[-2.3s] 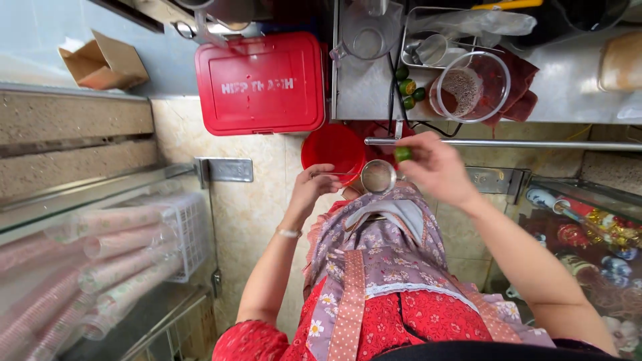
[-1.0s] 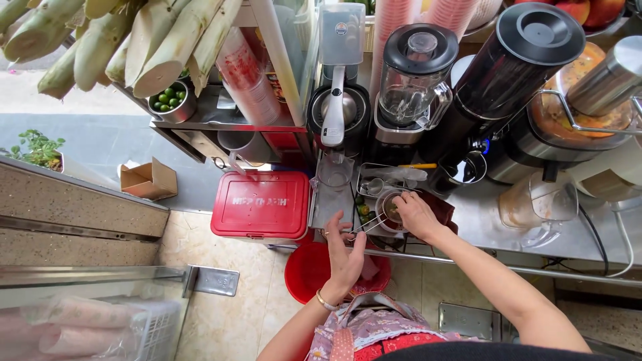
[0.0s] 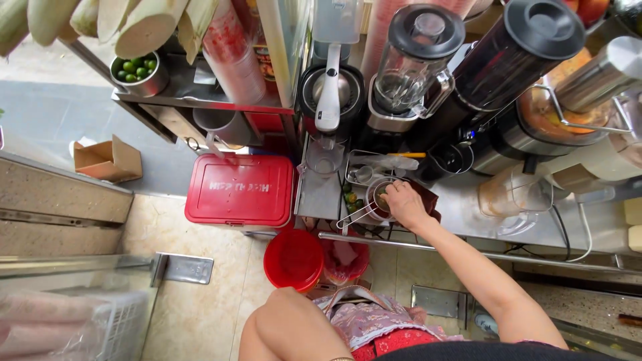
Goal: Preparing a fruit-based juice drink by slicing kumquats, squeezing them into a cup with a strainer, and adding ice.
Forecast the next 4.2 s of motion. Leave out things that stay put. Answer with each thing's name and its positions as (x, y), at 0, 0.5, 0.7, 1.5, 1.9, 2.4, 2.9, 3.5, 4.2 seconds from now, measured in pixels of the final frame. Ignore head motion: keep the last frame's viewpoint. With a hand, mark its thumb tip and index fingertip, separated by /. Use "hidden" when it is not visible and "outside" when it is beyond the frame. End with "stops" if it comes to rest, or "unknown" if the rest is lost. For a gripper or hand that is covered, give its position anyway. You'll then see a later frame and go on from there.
small metal strainer: (384, 197) (384, 197) (386, 194) (390, 193) (391, 191) (384, 182) (391, 195) stops
green kumquat: (351, 209) (351, 209) (351, 209) (351, 209) (351, 209) hidden hidden hidden (392, 192)
left hand: outside (363, 224)/(354, 202) (357, 225)/(347, 204) (376, 214)/(366, 210) (373, 210)/(367, 208) (365, 206)/(360, 204) (378, 221)/(370, 213) (372, 215)/(365, 217) (379, 217)/(372, 218)
right hand: (383, 197)/(390, 193) (387, 196)/(393, 194) (392, 196)/(394, 189) (391, 194)/(398, 190) (393, 196)/(408, 196) (378, 227)/(381, 227) (374, 223)/(352, 226) (399, 203)/(389, 200) (393, 195)/(397, 186)

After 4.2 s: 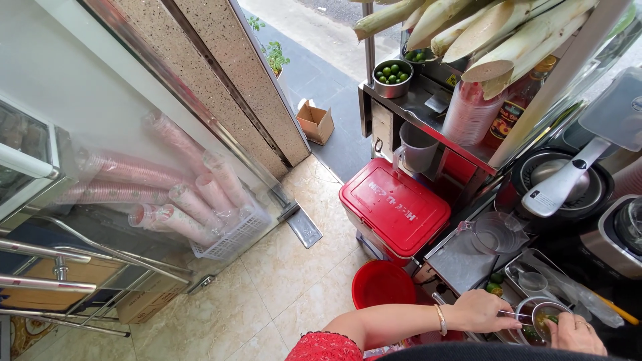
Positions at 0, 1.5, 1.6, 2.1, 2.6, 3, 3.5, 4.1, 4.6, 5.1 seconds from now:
small metal strainer: (550, 320) (550, 321) (553, 319) (551, 309) (553, 340) (560, 327) (546, 316) (551, 319) (547, 315) (549, 314)
green kumquat: (551, 321) (566, 324) (565, 317) hidden hidden hidden hidden hidden hidden hidden
green kumquat: (507, 297) (507, 297) (507, 297) (507, 297) (507, 297) (529, 313) (555, 333) (549, 316) stops
left hand: (519, 329)/(507, 324) (524, 322)/(515, 314) (526, 320)/(518, 313) (516, 307)/(509, 302) (517, 337)/(511, 328) (524, 331)/(516, 321) (512, 323)/(504, 313) (520, 328)/(510, 320) (518, 324)/(504, 317) (519, 323)/(506, 312)
right hand: (549, 325)/(562, 320) (560, 323)/(571, 324) (560, 318)/(574, 324) (547, 349)/outside (474, 324)/(481, 316) (458, 303)/(455, 299) (554, 339)/(559, 329) (548, 319)/(560, 316) (550, 317)/(554, 307) (549, 317)/(552, 309)

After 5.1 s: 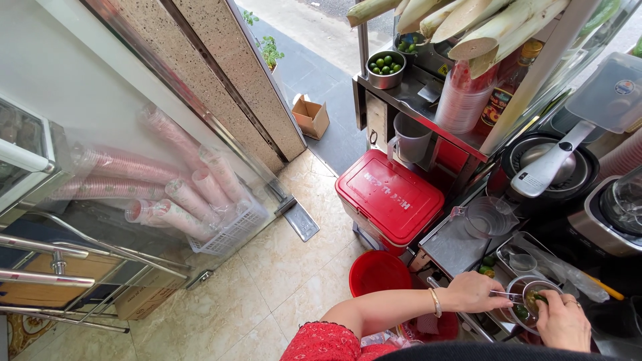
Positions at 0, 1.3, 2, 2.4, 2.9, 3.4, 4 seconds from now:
small metal strainer: (540, 299) (540, 305) (542, 296) (542, 286) (545, 293) (539, 288) (538, 290)
green kumquat: (540, 298) (540, 301) (510, 313) (491, 320) hidden hidden hidden
green-yellow kumquat: (485, 271) (485, 271) (485, 271) (485, 271) hidden hidden (541, 297)
left hand: (510, 308)/(498, 298) (510, 313)/(500, 304) (510, 303)/(501, 299) (505, 293)/(497, 288) (507, 304)/(503, 299) (506, 298)/(497, 291) (507, 298)/(500, 290)
right hand: (539, 302)/(543, 294) (535, 299)/(551, 304) (539, 304)/(551, 311) (485, 332)/(493, 347) (465, 264)/(468, 256) (484, 304)/(475, 288) (536, 304)/(551, 290)

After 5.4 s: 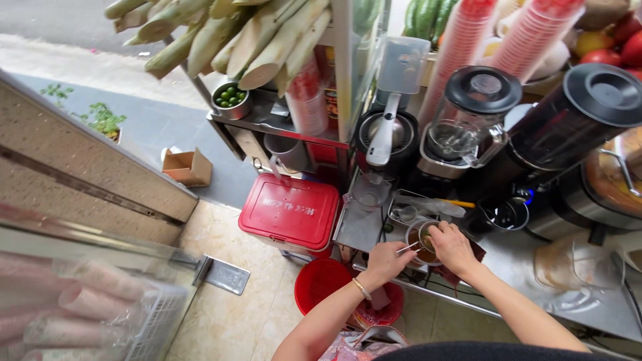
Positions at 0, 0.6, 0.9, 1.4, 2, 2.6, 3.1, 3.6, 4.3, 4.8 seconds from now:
green kumquat: (388, 227) (388, 227) (388, 227) (388, 227) (388, 227) (388, 227) (388, 227) (403, 231) (435, 241) (426, 229)
right hand: (428, 237)/(434, 234) (428, 238)/(433, 234) (432, 239)/(431, 234) (438, 246)/(433, 235) (437, 246)/(435, 236) (451, 251)/(457, 253) (390, 285)/(393, 276) (385, 231)/(384, 224) (431, 251)/(430, 235) (440, 235)/(430, 223)

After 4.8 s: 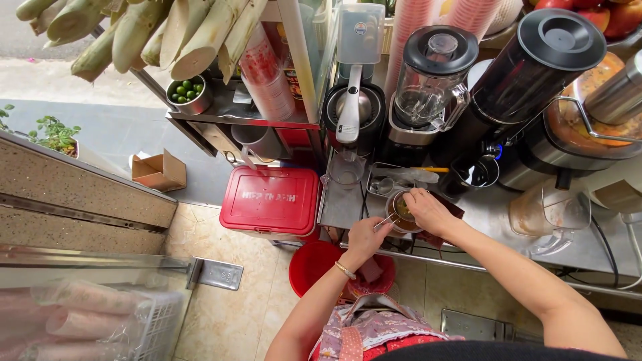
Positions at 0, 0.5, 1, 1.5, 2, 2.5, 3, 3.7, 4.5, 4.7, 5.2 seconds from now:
green kumquat: (405, 207) (404, 206) (403, 206) (402, 205) (406, 202) hidden hidden (403, 205) (417, 205) stops
right hand: (419, 210)/(408, 199) (406, 206)/(407, 198) (399, 207)/(409, 204) (404, 208)/(407, 200) (410, 203)/(408, 196) (412, 207)/(410, 199) (405, 205)/(412, 203) (411, 208)/(410, 203) (417, 203)/(420, 212) (424, 201)/(424, 211) (427, 202)/(425, 213)

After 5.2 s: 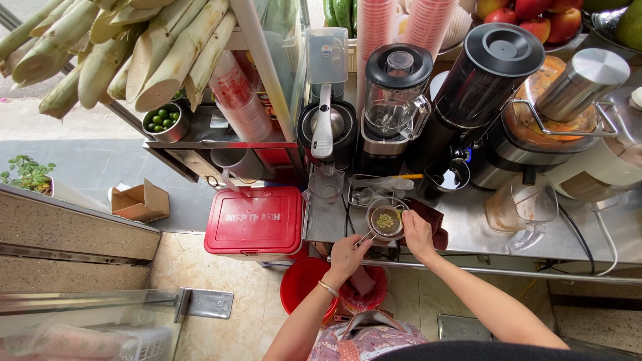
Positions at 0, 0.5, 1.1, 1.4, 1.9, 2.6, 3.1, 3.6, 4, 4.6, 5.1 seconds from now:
small metal strainer: (386, 221) (388, 224) (384, 222) (385, 223) (383, 220) (384, 222) (384, 220) (343, 274) (332, 298) (320, 281) (317, 289)
green kumquat: (400, 213) (397, 213) (395, 213) (392, 213) (392, 212) (390, 213) (368, 249) (349, 279) (335, 301) hidden hidden
left hand: (371, 242)/(366, 241) (372, 244)/(367, 242) (370, 243)/(366, 241) (366, 242)/(361, 239) (365, 241)/(360, 239) (366, 243)/(361, 241) (365, 240)/(360, 236) (333, 310)/(329, 302) (326, 328)/(322, 323) (310, 353)/(301, 345) (311, 354)/(307, 347)
right hand: (406, 211)/(406, 222) (402, 211)/(405, 221) (399, 210)/(401, 218) (398, 209)/(400, 216) (397, 210)/(397, 216) (395, 210)/(396, 215) (390, 215)/(399, 220) (348, 295)/(340, 281) (330, 322)/(322, 310) (321, 278)/(320, 276) (319, 285)/(324, 287)

